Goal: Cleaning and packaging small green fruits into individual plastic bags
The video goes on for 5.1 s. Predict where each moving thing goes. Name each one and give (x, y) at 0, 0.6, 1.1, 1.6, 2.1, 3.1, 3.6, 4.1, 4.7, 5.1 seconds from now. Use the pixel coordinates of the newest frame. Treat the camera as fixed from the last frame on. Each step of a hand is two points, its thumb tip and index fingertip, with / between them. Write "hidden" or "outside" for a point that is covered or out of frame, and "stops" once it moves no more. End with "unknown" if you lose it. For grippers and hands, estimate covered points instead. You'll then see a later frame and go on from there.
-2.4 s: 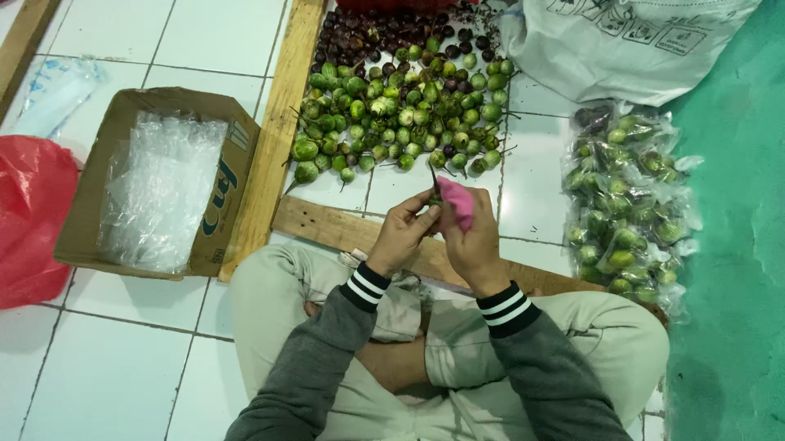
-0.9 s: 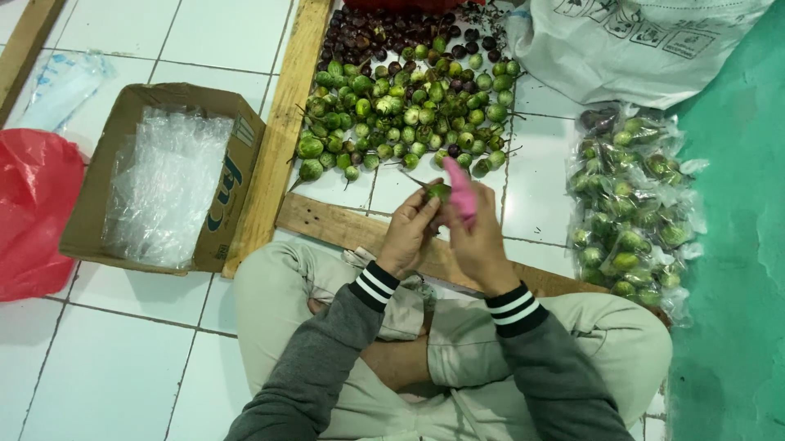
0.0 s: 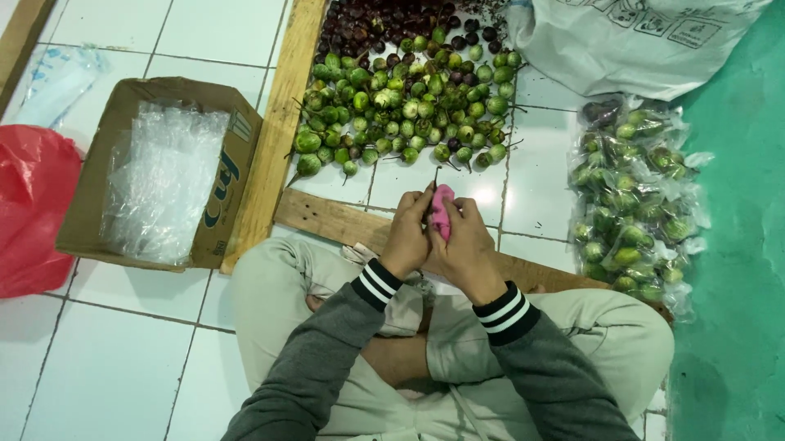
pink cloth: (442, 211) (459, 204) (478, 195) (426, 214) (407, 240) (394, 268) (428, 257) (463, 204) (431, 234) (440, 224)
oval green fruit with long stem: (429, 216) (441, 228) (445, 232) (415, 205) (388, 196) (380, 195) (426, 222) (406, 209) (412, 220) (416, 227)
left hand: (435, 218)/(434, 184) (440, 220)/(458, 217) (443, 215)/(462, 220) (408, 196)/(425, 209) (366, 176)/(393, 186) (364, 170)/(378, 180) (425, 189)/(442, 213) (394, 171)/(408, 191) (433, 190)/(435, 210) (393, 190)/(420, 206)
right hand: (428, 221)/(441, 203) (440, 208)/(448, 207) (475, 200)/(478, 203) (410, 220)/(420, 194) (400, 257)/(400, 257) (387, 269)/(387, 294) (426, 220)/(424, 242) (460, 204)/(446, 206) (407, 227)/(406, 220) (422, 217)/(417, 217)

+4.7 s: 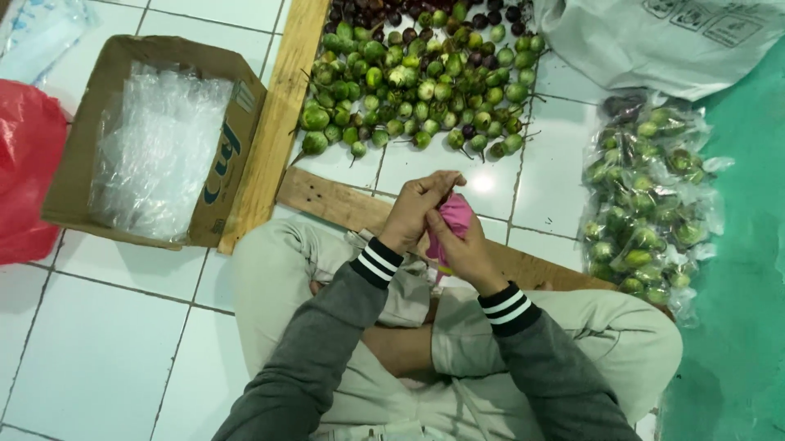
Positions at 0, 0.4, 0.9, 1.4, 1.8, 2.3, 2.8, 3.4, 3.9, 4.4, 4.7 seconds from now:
pink cloth: (450, 223) (462, 213) (477, 208) (455, 203) (469, 199) (461, 198) (500, 193) (447, 194) (483, 196) (428, 205) (441, 217)
oval green fruit with long stem: (431, 206) (435, 214) (438, 212) (440, 217) (432, 209) (446, 216) (464, 219) (438, 199) (419, 185) (410, 180) (405, 176)
left hand: (456, 176)/(456, 198) (414, 174)/(441, 193) (447, 180)/(448, 188) (426, 175)/(455, 178) (403, 177)/(436, 191) (441, 195)/(456, 196) (486, 212)/(481, 201) (433, 189)/(445, 184) (397, 160)/(423, 171) (420, 174)/(439, 182) (393, 154)/(409, 170)
right hand: (426, 214)/(424, 206) (445, 205)/(438, 204) (481, 187)/(457, 220) (446, 204)/(449, 215) (462, 194)/(458, 189) (449, 200)/(453, 189) (495, 176)/(483, 191) (441, 206)/(441, 180) (492, 190)/(453, 217) (420, 228)/(415, 199) (445, 217)/(428, 244)

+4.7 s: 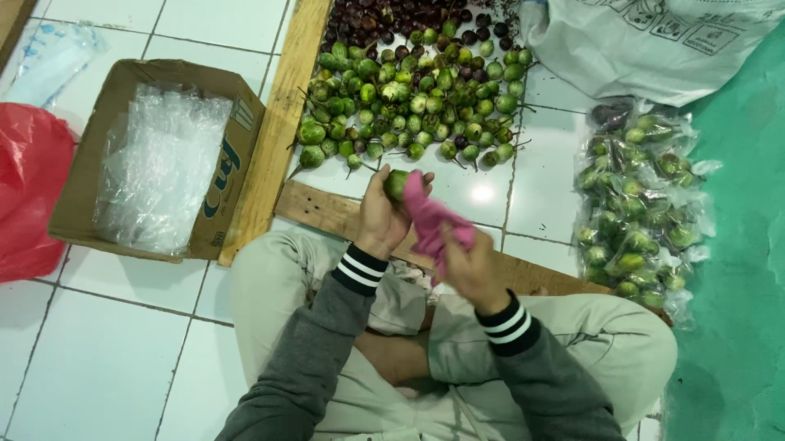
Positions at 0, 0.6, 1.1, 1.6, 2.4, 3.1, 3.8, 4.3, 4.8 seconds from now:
pink cloth: (432, 224) (455, 226) (476, 210) (493, 204) (421, 224) (453, 202) (504, 197) (495, 200) (486, 200)
oval green fruit with long stem: (397, 186) (435, 200) (449, 219) (454, 217) (410, 199) (422, 217) (434, 235) (432, 251) (437, 249)
left hand: (386, 165)/(402, 180) (441, 200)/(444, 188) (467, 226)/(461, 204) (462, 211)/(464, 205) (408, 180)/(424, 194) (440, 192)/(454, 217) (440, 253)/(444, 226) (422, 258)/(434, 240) (431, 251)/(443, 240)
right hand: (435, 224)/(420, 251) (449, 211)/(430, 237) (461, 203)/(457, 210) (500, 188)/(494, 199) (412, 247)/(409, 217) (437, 211)/(450, 199) (514, 182)/(505, 194) (503, 186)/(495, 196) (489, 187)/(483, 199)

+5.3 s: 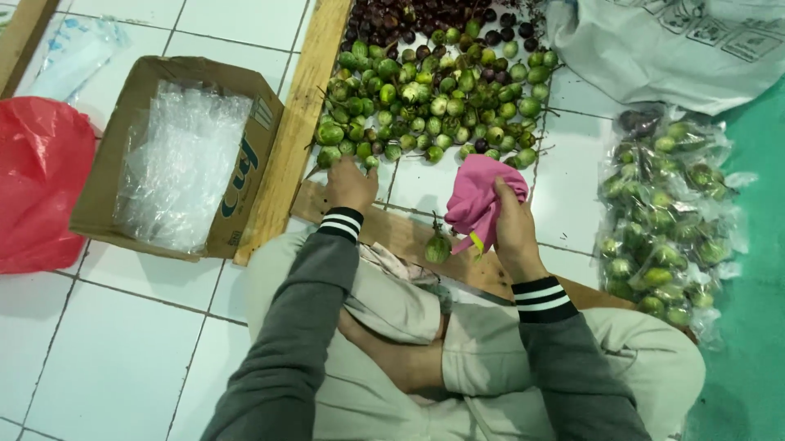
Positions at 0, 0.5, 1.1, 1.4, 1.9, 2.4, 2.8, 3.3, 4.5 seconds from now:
pink cloth: (478, 198) (468, 186) (487, 191) (487, 217) (473, 203) (473, 202) (483, 203) (447, 213) (473, 209)
small round green fruit: (369, 163) (387, 163) (461, 196) (459, 201) (455, 203) (451, 205) (456, 198) hidden (454, 200)
left hand: (369, 169)/(353, 166) (394, 164)/(384, 166) (465, 206)/(469, 182) (456, 215)/(461, 186) (454, 221)/(458, 192) (459, 214)/(455, 193) (450, 204)/(451, 186) (445, 209)/(440, 196) (457, 206)/(454, 184)
right hand: (493, 178)/(492, 183) (481, 167)/(464, 183) (476, 172)/(468, 176) (507, 172)/(467, 197) (455, 202)/(468, 207) (455, 190)/(457, 192) (478, 183)/(476, 192) (432, 234)/(435, 216) (463, 194)/(465, 213)

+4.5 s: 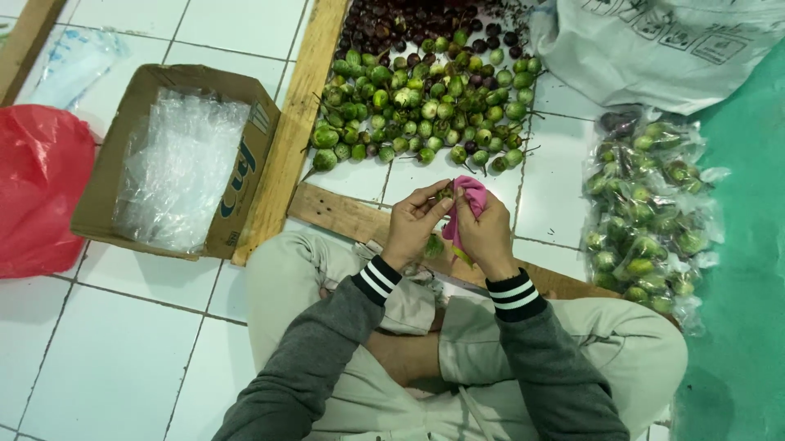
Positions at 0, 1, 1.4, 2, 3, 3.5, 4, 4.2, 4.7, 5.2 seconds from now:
pink cloth: (465, 205) (464, 207) (457, 216) (464, 201) (477, 200) (446, 191) (459, 204) (466, 191) (462, 202) (437, 206)
small round green fruit: (446, 196) (450, 195) (436, 185) hidden (452, 194) (438, 185) (425, 176) (439, 186) (433, 186) (427, 185)
left hand: (450, 202)/(446, 181) (448, 202)/(446, 181) (435, 191)/(438, 170) (454, 206)/(451, 184) (454, 204)/(457, 182) (439, 196)/(433, 184) (418, 181)/(421, 167) (435, 190)/(436, 172) (446, 203)/(442, 186) (421, 189)/(418, 183)
right hand: (455, 190)/(457, 209) (459, 183)/(448, 199) (441, 193)/(433, 216) (457, 175)/(450, 179) (458, 186)/(460, 197) (438, 200)/(441, 177) (451, 197)/(454, 201) (461, 191)/(460, 182) (452, 189)/(454, 203) (427, 216)/(428, 197)

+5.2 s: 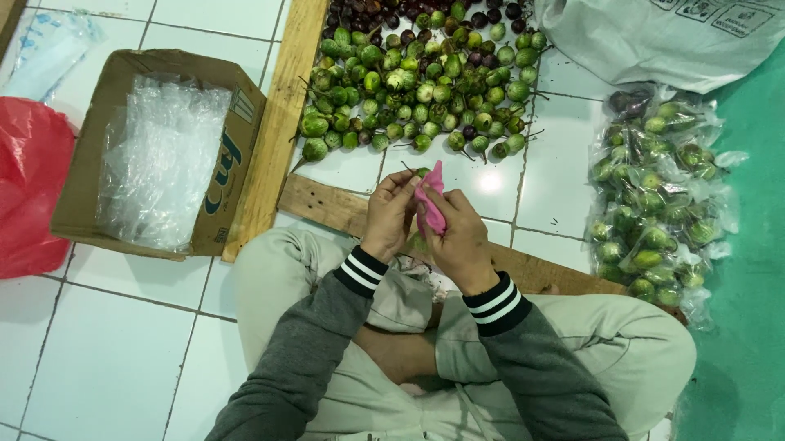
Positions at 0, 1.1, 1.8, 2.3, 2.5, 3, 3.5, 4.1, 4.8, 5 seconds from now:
pink cloth: (432, 200) (453, 201) (446, 197) (476, 191) (452, 196) (471, 199) (465, 199) (460, 201) (475, 206) (486, 206)
small round green fruit: (422, 175) hidden hidden (446, 189) (446, 191) (448, 196) (444, 198) (429, 196) (414, 194) (406, 202)
left hand: (416, 180)/(413, 174) (447, 200)/(443, 181) (430, 189)/(436, 190) (444, 196)/(443, 177) (448, 199)/(443, 187) (454, 207)/(452, 183) (450, 211)/(448, 184) (454, 208)/(447, 180) (415, 204)/(410, 186) (406, 211)/(404, 192)
right hand: (421, 210)/(422, 190) (440, 190)/(441, 190) (432, 194)/(439, 181) (487, 164)/(464, 180) (442, 186)/(444, 183) (477, 173)/(457, 191) (458, 180)/(455, 186) (449, 183)/(441, 186) (454, 191)/(466, 192) (480, 203)/(483, 196)

